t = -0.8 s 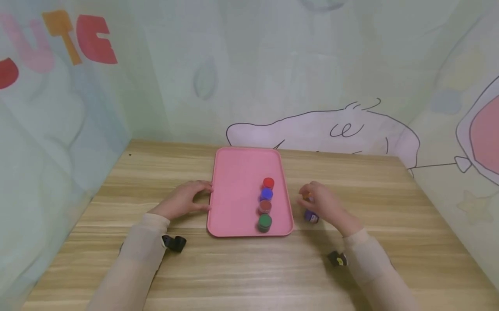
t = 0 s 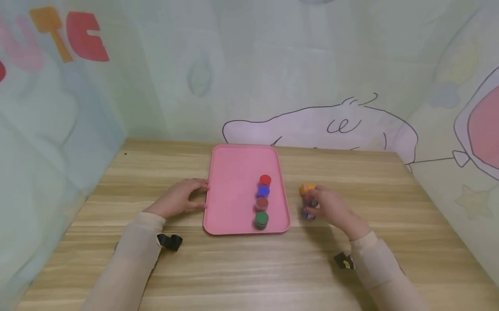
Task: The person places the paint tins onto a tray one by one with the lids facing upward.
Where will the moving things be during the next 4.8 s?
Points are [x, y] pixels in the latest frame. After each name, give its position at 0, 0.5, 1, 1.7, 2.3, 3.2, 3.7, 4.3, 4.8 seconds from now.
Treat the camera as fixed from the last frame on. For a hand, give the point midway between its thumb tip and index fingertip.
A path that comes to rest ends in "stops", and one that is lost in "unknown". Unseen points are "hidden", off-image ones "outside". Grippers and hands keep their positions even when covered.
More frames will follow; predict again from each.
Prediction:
dark blue paint tin: [309, 213] [309, 211] [307, 211] [308, 209] [299, 203] [278, 212] [277, 215] stops
right hand: [296, 205] [295, 210] [295, 213] [294, 211] [289, 204] [268, 211] [267, 215] [269, 215] [271, 213]

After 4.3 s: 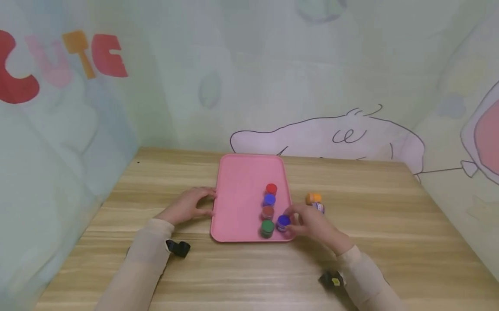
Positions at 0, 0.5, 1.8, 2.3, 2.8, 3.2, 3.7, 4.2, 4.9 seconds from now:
purple paint tin: [319, 208] [319, 208] [317, 206] [318, 206] [317, 206] [317, 206] [317, 207] [315, 206] [307, 205]
right hand: [274, 222] [276, 220] [303, 206] [304, 207] [304, 206] [304, 206] [305, 207] [305, 207] [298, 204]

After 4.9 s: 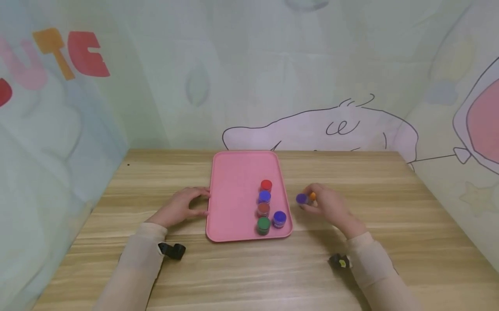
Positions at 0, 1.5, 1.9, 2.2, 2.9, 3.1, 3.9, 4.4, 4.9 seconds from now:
purple paint tin: [302, 200] [279, 204] stops
right hand: [293, 200] [271, 203] [272, 204] [272, 204] [272, 205] [272, 204] [280, 197] [287, 193] [294, 192]

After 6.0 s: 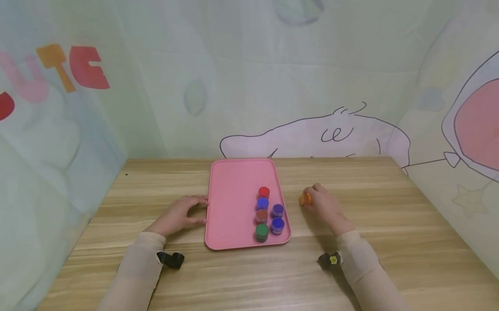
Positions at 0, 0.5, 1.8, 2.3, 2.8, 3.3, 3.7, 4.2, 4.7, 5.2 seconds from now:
orange paint tin: [306, 200] [306, 200] [300, 197] [297, 197] [295, 197] [289, 197] [282, 196] [277, 197] stops
right hand: [294, 199] [294, 199] [291, 198] [288, 197] [286, 197] [280, 197] [274, 196] [269, 197] stops

